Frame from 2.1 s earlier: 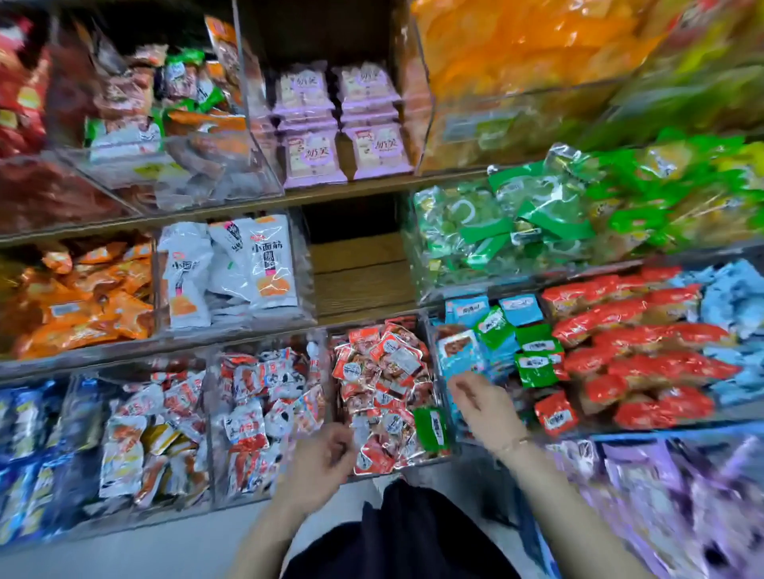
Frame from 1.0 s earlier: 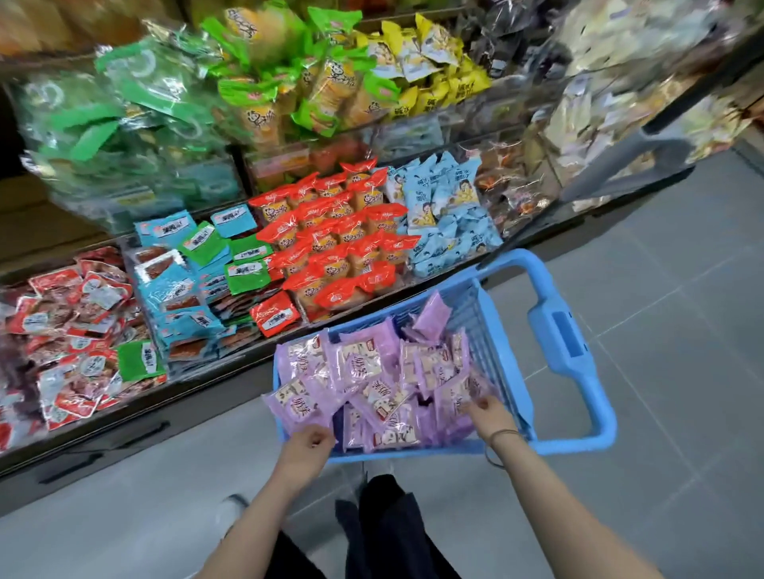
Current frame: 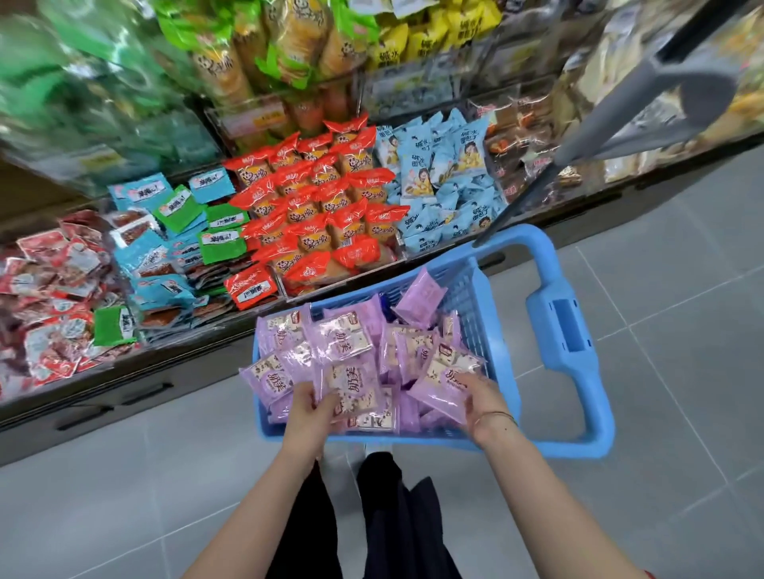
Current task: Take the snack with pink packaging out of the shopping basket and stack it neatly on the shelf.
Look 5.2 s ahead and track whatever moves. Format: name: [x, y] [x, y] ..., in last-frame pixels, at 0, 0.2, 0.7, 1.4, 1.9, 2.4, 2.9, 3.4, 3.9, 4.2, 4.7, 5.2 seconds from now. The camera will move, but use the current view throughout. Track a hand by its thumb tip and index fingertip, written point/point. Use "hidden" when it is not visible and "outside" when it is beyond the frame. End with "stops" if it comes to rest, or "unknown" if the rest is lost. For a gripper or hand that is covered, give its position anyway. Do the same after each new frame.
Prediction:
pink snack packet: [350, 387] [339, 372] hidden hidden hidden hidden hidden hidden hidden hidden hidden hidden
pink snack packet: [446, 380] [420, 366] [350, 375] [324, 403] [329, 399] hidden hidden hidden hidden hidden hidden hidden
pink snack packet: hidden hidden [466, 388] [458, 370] [457, 384] [344, 395] [280, 416] [250, 409] [36, 467] outside outside outside
pink snack packet: hidden hidden hidden [420, 355] [420, 355] [420, 355] [420, 356] [417, 358] [311, 358] [153, 360] outside outside
left hand: [335, 391]/[329, 391] [321, 362]/[318, 354] [306, 328]/[360, 347] [337, 384]/[320, 380] [306, 365]/[312, 370] [345, 366]/[327, 367] [285, 402]/[282, 395] [259, 398]/[259, 395] [73, 450]/[92, 436] outside outside outside
right hand: [449, 378]/[452, 367] [435, 370]/[437, 352] [369, 380]/[368, 360] [466, 371]/[468, 357] [466, 387]/[477, 374] [365, 386]/[367, 373] [418, 371]/[416, 373] [418, 369]/[420, 379] [316, 369]/[324, 368] [174, 361]/[174, 355] outside/[8, 240] outside

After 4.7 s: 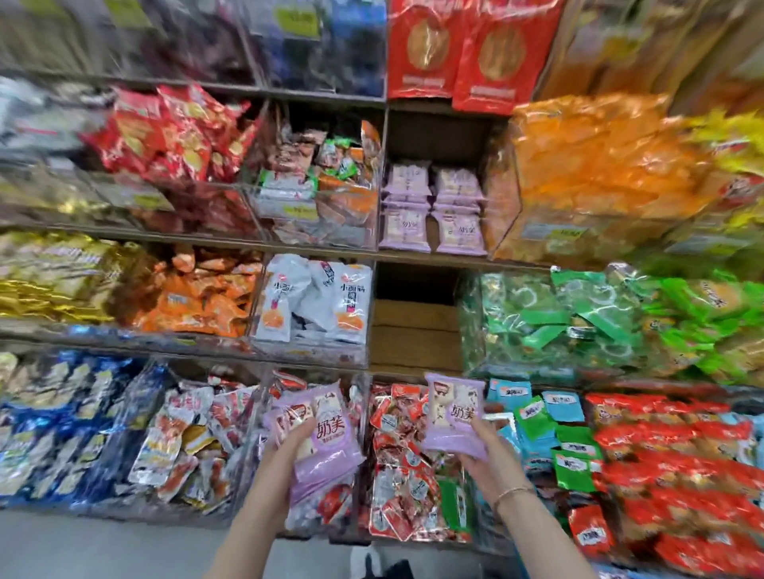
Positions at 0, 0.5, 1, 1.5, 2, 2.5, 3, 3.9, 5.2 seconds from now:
pink snack packet: hidden hidden hidden hidden hidden hidden hidden [352, 301] [450, 249]
pink snack packet: hidden hidden hidden hidden hidden [365, 296] [356, 295] [427, 246] [408, 221]
pink snack packet: [318, 432] [343, 304] [343, 294] [354, 297] [402, 290] [459, 199] [462, 179] stops
pink snack packet: [455, 414] [435, 216] [408, 174] stops
left hand: [313, 423]/[304, 409] [347, 280]/[334, 287] [335, 265]/[315, 278] [349, 270]/[346, 272] [381, 285]/[386, 288] [360, 294]/[370, 289] [354, 294]/[360, 287] [343, 293]/[357, 294] [378, 337]/[370, 323]
right hand: [468, 408]/[459, 418] [449, 222]/[449, 220] [413, 174]/[419, 175] [387, 219]/[407, 218] [419, 272]/[413, 273] [466, 198]/[462, 199] [462, 177]/[465, 188] [440, 250]/[434, 255] [465, 263]/[457, 270]

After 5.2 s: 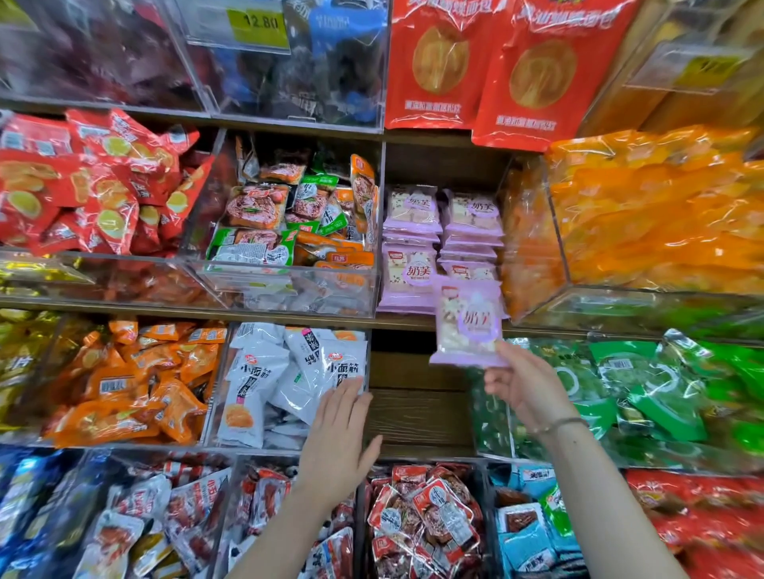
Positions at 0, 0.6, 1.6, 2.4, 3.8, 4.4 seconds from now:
pink snack packet: [468, 321] [478, 283] [478, 283] [478, 283] hidden hidden
left hand: [378, 435]/[367, 408] [369, 438]/[363, 404] [381, 434]/[368, 402] outside outside outside
right hand: [490, 344]/[477, 348] [498, 307]/[489, 308] [478, 312]/[472, 312] outside outside outside

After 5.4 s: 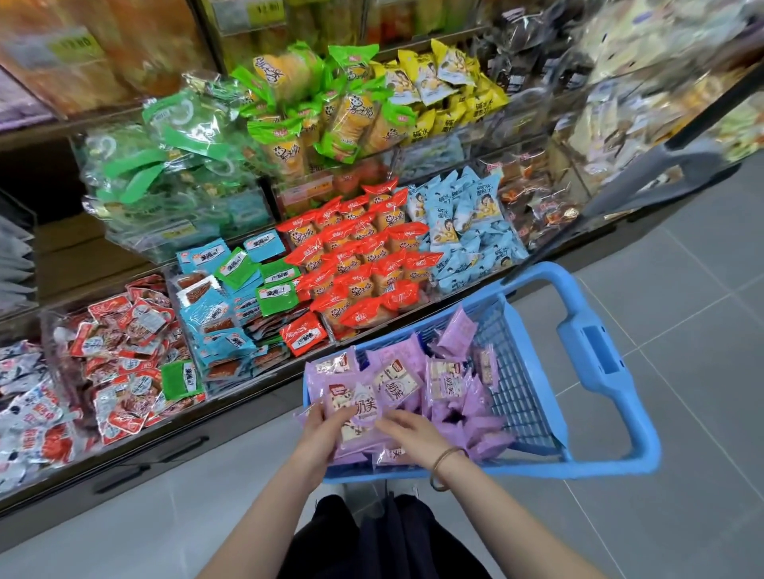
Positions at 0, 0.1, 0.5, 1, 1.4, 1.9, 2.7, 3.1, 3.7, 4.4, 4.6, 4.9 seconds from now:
pink snack packet: [353, 412] [352, 418] [324, 446] [337, 441] [343, 433] [336, 431] hidden hidden hidden hidden hidden hidden
pink snack packet: hidden hidden [443, 434] [439, 413] [383, 427] [388, 420] [365, 444] [320, 455] [305, 471] [14, 553] outside outside
pink snack packet: [445, 380] [445, 380] [445, 380] [445, 380] [445, 380] [445, 380] [445, 380] [433, 368] [441, 377] [257, 428] [160, 441] [60, 358]
left hand: [360, 404]/[338, 400] [353, 412]/[341, 408] [320, 456]/[316, 453] [328, 443]/[321, 444] [351, 423]/[344, 419] [345, 427]/[336, 409] [381, 456]/[366, 421] [333, 457]/[312, 439] [324, 472]/[305, 464] [25, 562]/[34, 530] outside outside
right hand: [371, 419]/[375, 422] [404, 419]/[403, 426] [439, 443]/[453, 432] [450, 429]/[456, 427] [380, 466]/[378, 434] [390, 430]/[392, 415] [356, 437]/[367, 401] [431, 385]/[423, 390] [443, 382]/[446, 390] [284, 429]/[289, 417] [205, 439]/[196, 437] [108, 359]/[107, 354]

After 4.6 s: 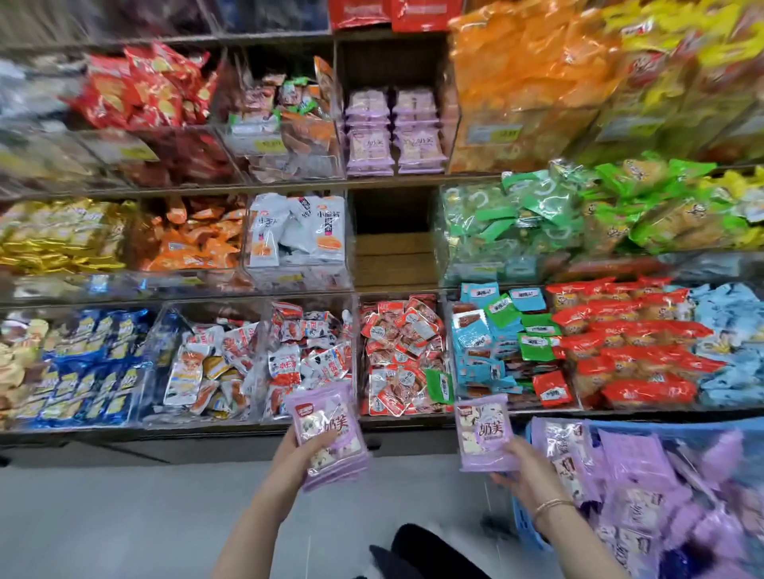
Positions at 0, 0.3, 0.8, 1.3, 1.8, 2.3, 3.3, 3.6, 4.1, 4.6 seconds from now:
pink snack packet: [327, 431] [310, 354] [309, 234] [304, 213] [308, 218] [320, 209] [415, 126] [414, 100] [412, 87] [413, 90]
pink snack packet: [485, 433] [440, 342] [396, 168] [367, 92] [369, 99] [367, 91] stops
left hand: [341, 439]/[331, 423] [316, 346]/[295, 337] [308, 210]/[275, 223] [298, 185]/[276, 199] [304, 190]/[288, 205] [315, 180]/[307, 192] [342, 220]/[325, 220] [342, 226]/[326, 222] [341, 222]/[337, 221] [341, 224]/[321, 228]
right hand: [497, 448]/[489, 443] [449, 351]/[442, 346] [405, 180]/[410, 172] [376, 91]/[378, 89] [373, 111]/[385, 89] [354, 145]/[361, 143] [419, 125]/[416, 126] [412, 96]/[413, 100] [415, 99]/[415, 96] [338, 234]/[356, 231]

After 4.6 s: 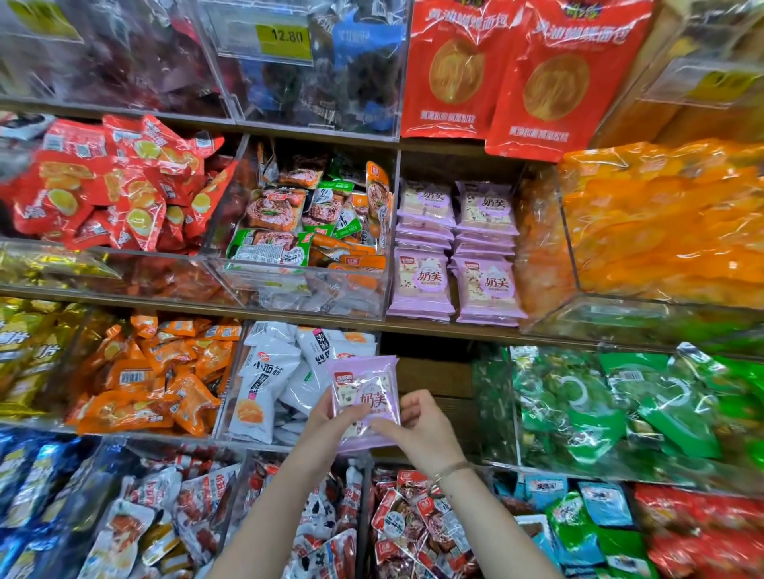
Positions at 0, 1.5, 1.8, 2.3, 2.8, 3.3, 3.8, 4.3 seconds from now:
pink snack packet: hidden [370, 400] [369, 401] [479, 350] [491, 284] [491, 276] stops
pink snack packet: [364, 401] [423, 272] stops
left hand: [372, 406]/[338, 376] [367, 415]/[351, 382] [369, 413]/[362, 383] [371, 434]/[363, 441] [370, 434]/[364, 439] [371, 432]/[363, 444] outside outside
right hand: [366, 422]/[392, 413] [433, 304]/[444, 292] [385, 421]/[382, 431] [505, 368]/[493, 370] [507, 303]/[502, 306] [504, 310]/[492, 316] outside outside

